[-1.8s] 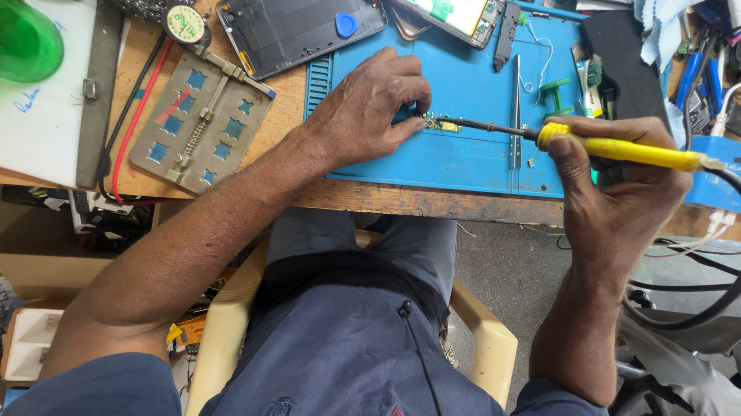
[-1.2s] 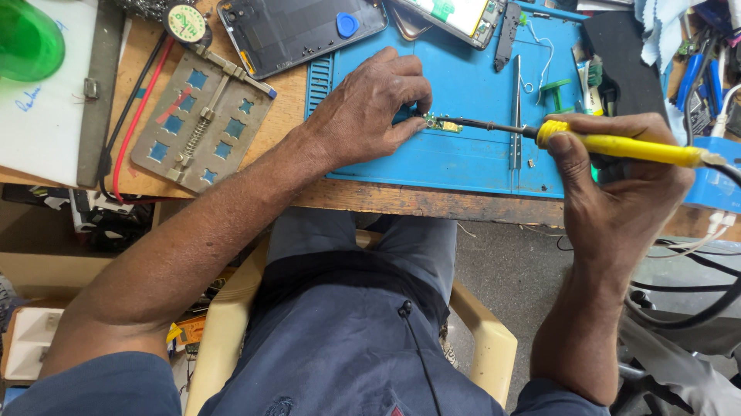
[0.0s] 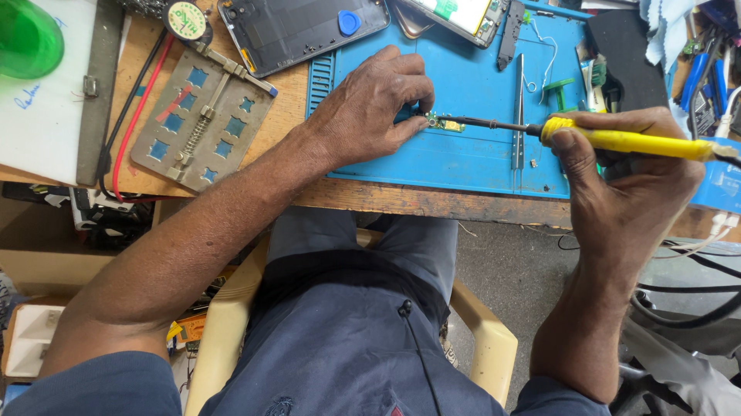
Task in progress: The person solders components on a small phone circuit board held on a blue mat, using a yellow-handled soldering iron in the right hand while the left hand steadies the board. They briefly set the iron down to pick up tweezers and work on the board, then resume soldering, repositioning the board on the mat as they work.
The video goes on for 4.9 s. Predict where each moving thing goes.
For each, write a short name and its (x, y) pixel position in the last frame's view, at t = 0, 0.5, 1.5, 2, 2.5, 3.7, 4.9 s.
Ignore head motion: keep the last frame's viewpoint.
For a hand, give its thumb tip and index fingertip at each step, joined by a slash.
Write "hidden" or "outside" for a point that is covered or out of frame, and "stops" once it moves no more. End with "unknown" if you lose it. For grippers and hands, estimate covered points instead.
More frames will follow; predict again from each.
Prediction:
yellow-handled soldering iron: (597, 138) (596, 139) (594, 143) (601, 147) (586, 164) (593, 139) (596, 136)
right hand: (554, 126)/(586, 119) (555, 128)/(587, 117) (555, 129)/(585, 119) (566, 131)/(598, 121) (554, 149)/(582, 145) (556, 128)/(585, 116) (556, 125)/(583, 117)

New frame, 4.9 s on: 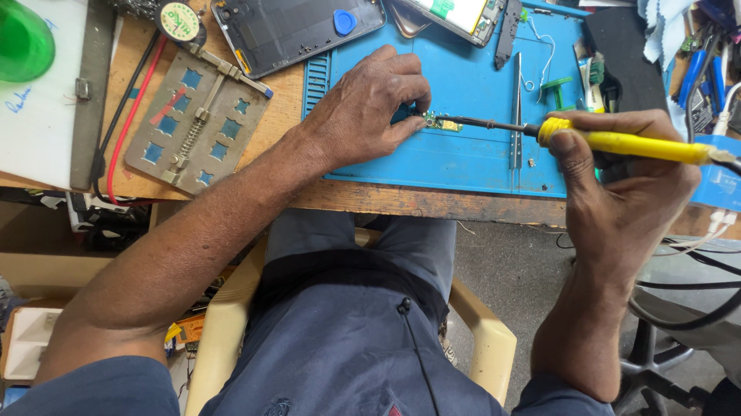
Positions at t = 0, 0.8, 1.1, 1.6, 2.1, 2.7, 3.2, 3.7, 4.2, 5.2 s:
yellow-handled soldering iron: (595, 140) (597, 171) (592, 171) (590, 171) (585, 173) (602, 184) (578, 179) (579, 173) (574, 173) (570, 183)
small green phone circuit board: (442, 122) (438, 131) (437, 130) (437, 131) (436, 131) (427, 131) stops
left hand: (418, 121)/(413, 112) (424, 118)/(425, 104) (423, 118)/(425, 107) (424, 119)/(425, 107) (423, 120)/(425, 109) (428, 113)/(433, 102) (428, 151)/(418, 109) stops
right hand: (555, 129)/(582, 120) (562, 159)/(591, 150) (554, 159)/(582, 148) (553, 158)/(582, 144) (552, 160)/(579, 147) (567, 166)/(596, 162) (545, 166)/(571, 161) (543, 156)/(571, 147) (542, 156)/(570, 145) (541, 165)/(565, 161)

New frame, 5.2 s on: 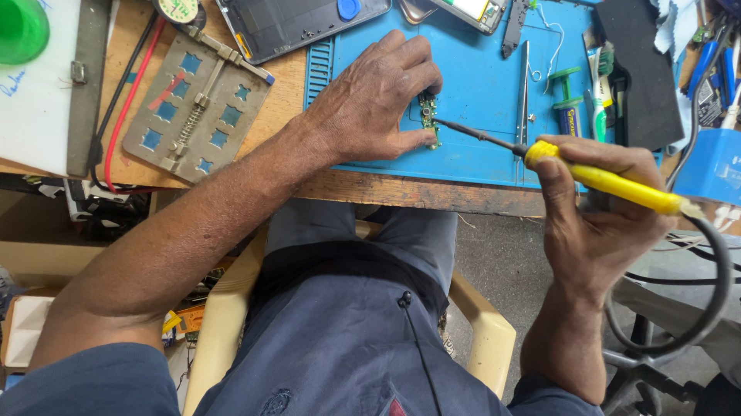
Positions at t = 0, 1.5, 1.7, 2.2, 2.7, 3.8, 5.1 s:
yellow-handled soldering iron: (577, 172) outside outside outside hidden outside (656, 146)
flux syringe with green plunger: (568, 120) (568, 120) (568, 120) (568, 120) (568, 120) (409, 16) (392, 83)
left hand: (432, 139)/(424, 95) (603, 101)/(661, 71) outside outside outside (504, 105)/(496, 38) (442, 10)/(450, 88)
right hand: (547, 154)/(573, 149) outside outside outside outside outside (675, 158)/(666, 142)

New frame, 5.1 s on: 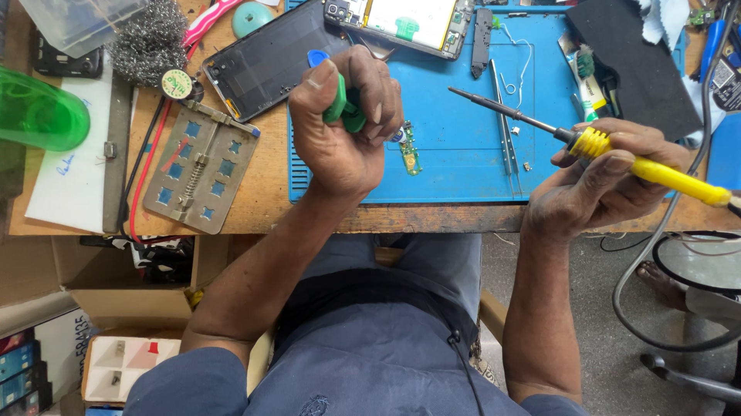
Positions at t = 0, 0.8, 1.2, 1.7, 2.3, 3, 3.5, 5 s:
yellow-handled soldering iron: (604, 148) (601, 148) (599, 150) (592, 169) (598, 148) (613, 152) (579, 200) (512, 170)
flux syringe with green plunger: (361, 119) (369, 124) (369, 126) (364, 139) (369, 129) (278, 9) (381, 104) (274, 111)
left hand: (318, 67)/(362, 126) (341, 76)/(372, 128) (342, 82)/(373, 130) (334, 103)/(366, 146) (344, 85)/(374, 133) (298, 35)/outside (362, 115)/(391, 84) (388, 166)/(384, 118)
right hand: (621, 159)/(620, 141) (616, 155)/(617, 141) (613, 159)/(615, 144) (604, 180)/(610, 164) (611, 156)/(615, 138) (633, 164)/(625, 148) (579, 195)/(587, 178) (490, 156)/(505, 151)

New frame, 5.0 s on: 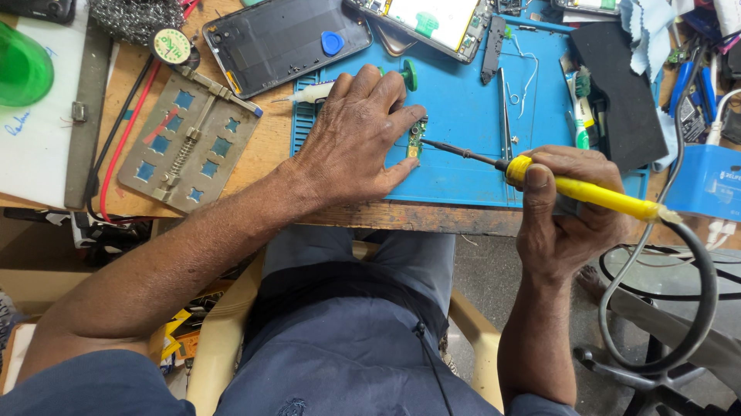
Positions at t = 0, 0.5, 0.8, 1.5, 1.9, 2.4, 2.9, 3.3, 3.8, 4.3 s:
yellow-handled soldering iron: (556, 183) (555, 186) (554, 189) (552, 192) (586, 204) (540, 205) (534, 202) (548, 209) (535, 193) (550, 176)
left hand: (412, 164)/(414, 115) (412, 164)/(414, 115) (411, 165)/(413, 116) (412, 165)/(413, 115) (416, 175)/(404, 115) (409, 172)/(396, 118) (413, 172)/(387, 122) (395, 135)/(402, 123) (401, 149)/(398, 129) (402, 147)/(390, 132)
right hand: (538, 168)/(548, 164) (536, 168)/(545, 166) (536, 170)/(544, 167) (534, 175)/(541, 174) (568, 187)/(577, 182) (524, 186)/(533, 186) (516, 180)/(528, 178) (530, 187)/(542, 185) (515, 172)/(527, 171) (531, 157)/(537, 157)

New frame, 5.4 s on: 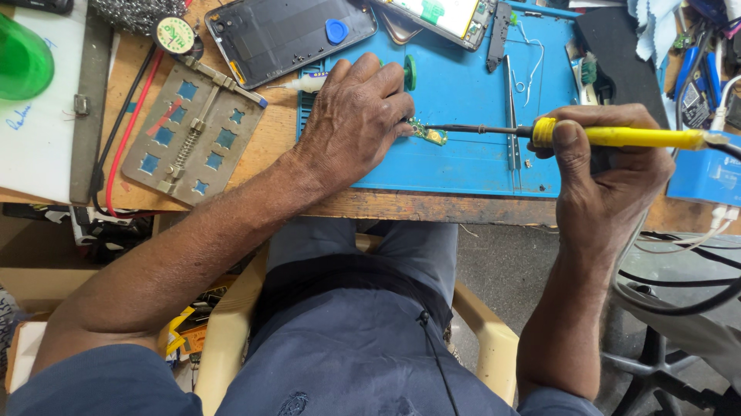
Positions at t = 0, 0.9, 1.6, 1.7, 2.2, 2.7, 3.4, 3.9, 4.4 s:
yellow-handled soldering iron: (588, 135) (587, 134) (583, 134) (582, 134) (574, 141) (570, 137) (567, 143) stops
right hand: (560, 119)/(563, 121) (560, 120)/(565, 119) (558, 122)/(559, 121) (558, 122)/(558, 121) (547, 130)/(555, 126) (541, 128)/(553, 123) (538, 132)/(552, 128) (543, 136)/(556, 126) (543, 138)/(557, 131)

